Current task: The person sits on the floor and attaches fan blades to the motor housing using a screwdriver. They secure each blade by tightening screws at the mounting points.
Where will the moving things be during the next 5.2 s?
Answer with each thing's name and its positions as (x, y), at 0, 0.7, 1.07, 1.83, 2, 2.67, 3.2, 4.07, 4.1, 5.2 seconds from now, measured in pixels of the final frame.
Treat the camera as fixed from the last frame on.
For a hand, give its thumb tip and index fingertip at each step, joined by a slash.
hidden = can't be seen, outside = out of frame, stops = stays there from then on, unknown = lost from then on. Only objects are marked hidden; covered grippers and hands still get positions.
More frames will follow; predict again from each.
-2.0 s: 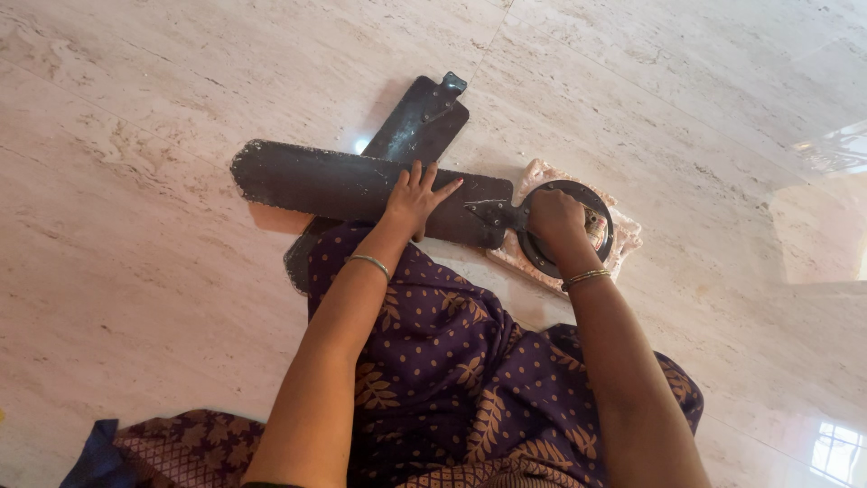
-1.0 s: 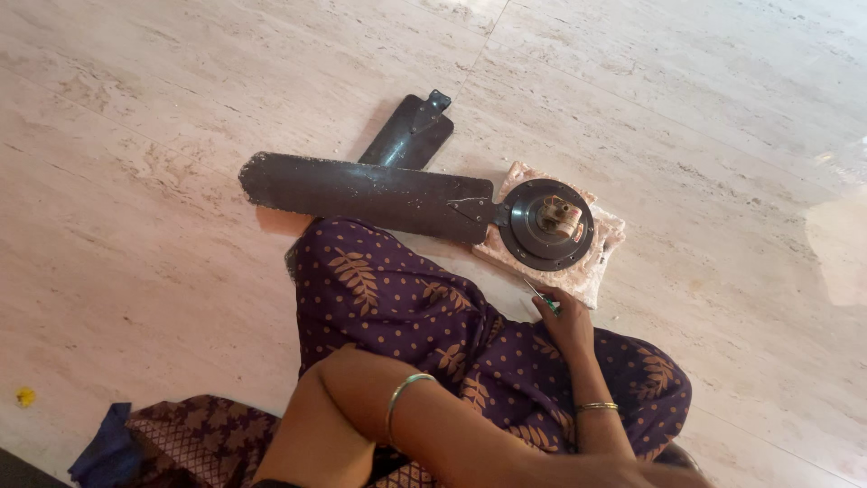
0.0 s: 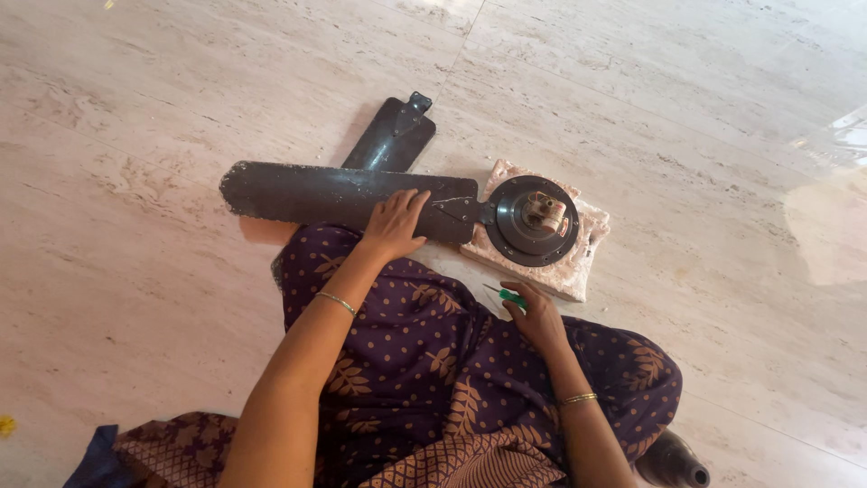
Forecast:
green-handled screwdriver: (509, 296) (488, 305) (488, 305) (488, 305) (488, 305) (488, 305) (488, 305) hidden hidden hidden
dark fan blade with chipped edges: (349, 198) (339, 196) (342, 196) (337, 206) (334, 209) (330, 224) (281, 239) stops
round black fan motor housing: (532, 220) (532, 220) (525, 215) (525, 216) (524, 218) (525, 221) (506, 226) stops
white foam block: (536, 230) (536, 230) (529, 224) (532, 224) (531, 225) (531, 227) (517, 236) stops
left hand: (424, 241)/(424, 190) (443, 243)/(437, 192) (462, 245)/(476, 194) (466, 245)/(480, 194) (463, 253)/(477, 195) (463, 265)/(475, 205) (492, 300)/(491, 246) (491, 376)/(514, 362) (504, 404)/(533, 390) (407, 251)/(402, 216)
right hand: (505, 303)/(504, 284) (496, 296)/(502, 274) (505, 294)/(513, 275) (532, 293)/(553, 277) (531, 293)/(551, 277) (530, 295)/(554, 277) (540, 295)/(563, 271) (538, 306)/(545, 289) (538, 306)/(545, 289) (522, 347)/(533, 314)

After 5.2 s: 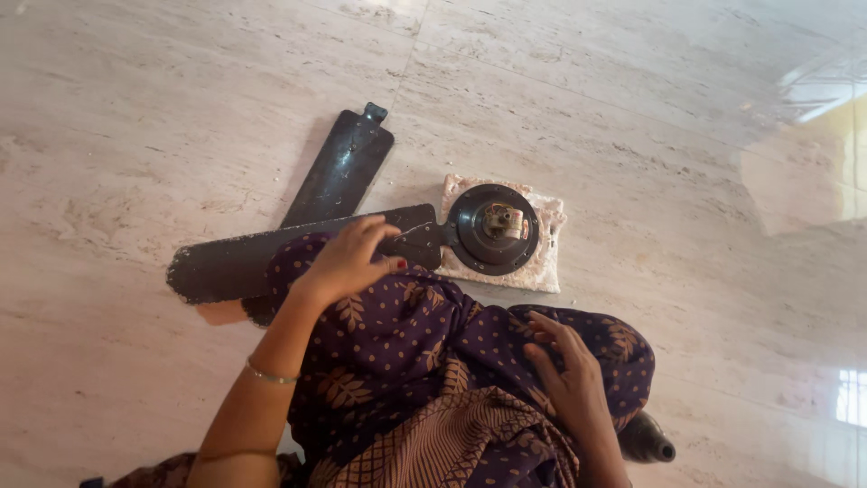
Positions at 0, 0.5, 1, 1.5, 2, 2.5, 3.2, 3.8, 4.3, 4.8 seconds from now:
dark fan blade: (329, 190) (321, 201) (320, 198) (387, 154) (464, 265) (497, 212) (551, 190) (537, 172) (531, 87) (534, 102)
left hand: (405, 266)/(396, 232) (370, 203)/(320, 148) (367, 211)/(322, 154) (424, 207)/(438, 127) (458, 317)/(532, 282) (462, 269)/(497, 216) (505, 298)/(509, 286) (498, 258)/(500, 261) (512, 152)/(500, 148) (514, 165)/(491, 170)
right hand: (528, 347)/(534, 314) (541, 310)/(542, 301) (538, 303)/(539, 296) (540, 301)/(541, 294) (602, 326)/(566, 306) (551, 336)/(550, 311) (547, 319)/(553, 299) (553, 314)/(542, 297) (545, 310)/(532, 297) (529, 306)/(520, 297)

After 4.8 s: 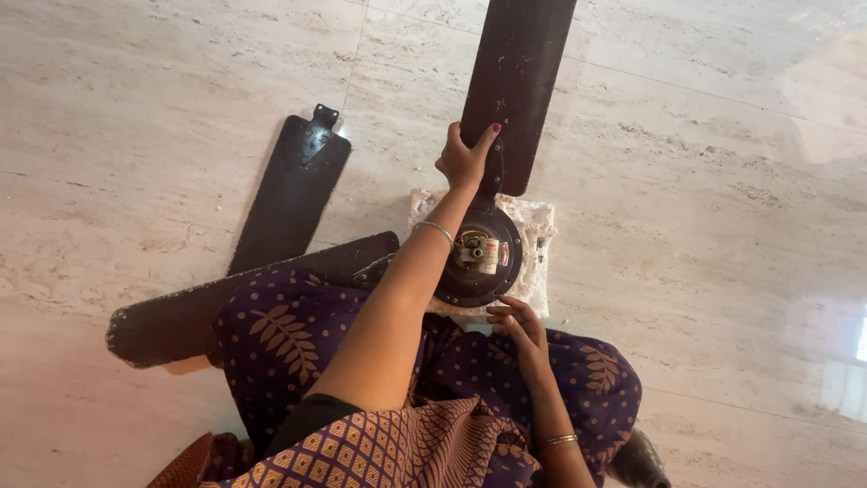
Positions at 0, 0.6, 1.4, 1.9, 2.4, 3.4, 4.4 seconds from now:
right hand: (508, 316)/(500, 298) (504, 309)/(499, 290) (557, 259)/(558, 252) (547, 256)/(550, 250) (501, 207)/(502, 201) (493, 198)/(501, 202) (492, 193)/(505, 206)

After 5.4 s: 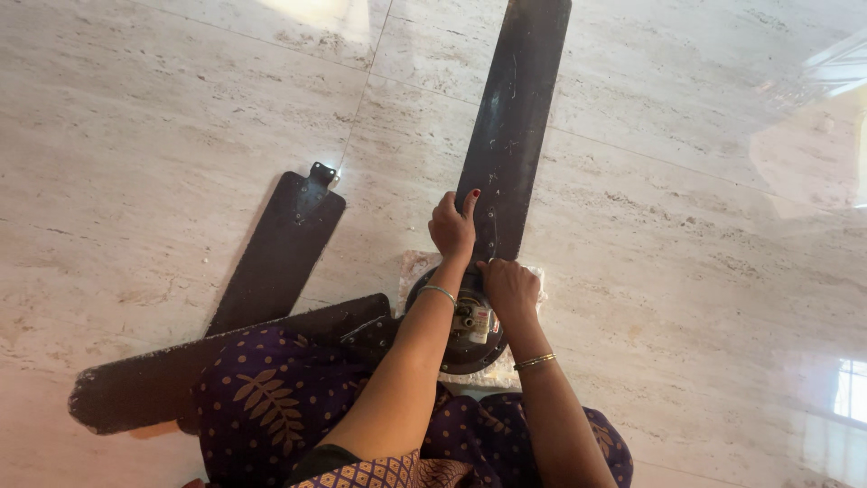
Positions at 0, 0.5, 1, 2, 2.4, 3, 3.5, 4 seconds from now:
right hand: (479, 264)/(494, 275) (537, 285)/(536, 301) (534, 322)/(532, 309) (543, 315)/(548, 311) (484, 274)/(483, 267) (472, 263)/(474, 257) (473, 266)/(472, 262) (478, 261)/(479, 266)

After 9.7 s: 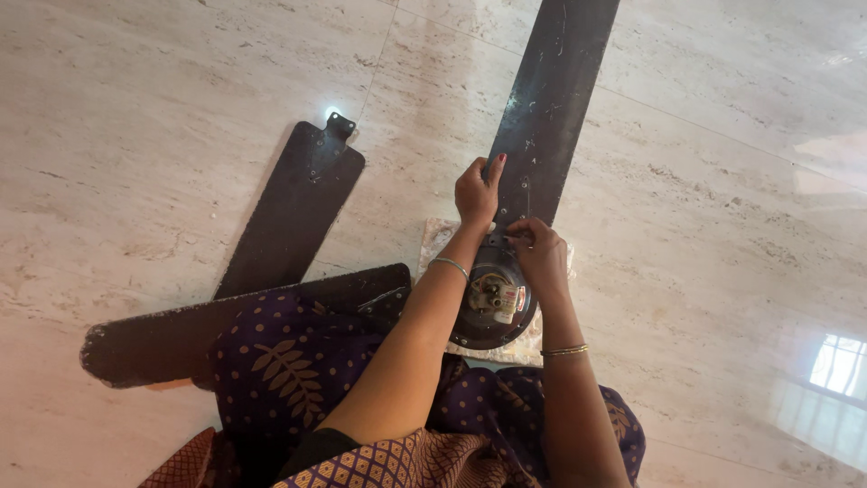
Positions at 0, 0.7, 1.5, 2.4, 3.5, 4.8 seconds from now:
dark fan blade: (555, 95) (555, 94) (556, 92) (558, 87) (542, 107) (534, 113)
left hand: (501, 156)/(491, 171) (501, 155)/(490, 173) (501, 154)/(492, 169) (502, 150)/(492, 165) (498, 155)/(478, 161) (421, 228)/(417, 210)
right hand: (512, 237)/(513, 226) (494, 238)/(498, 238) (496, 238)/(501, 238) (497, 234)/(493, 236) (492, 231)/(494, 233) (482, 221)/(492, 222)

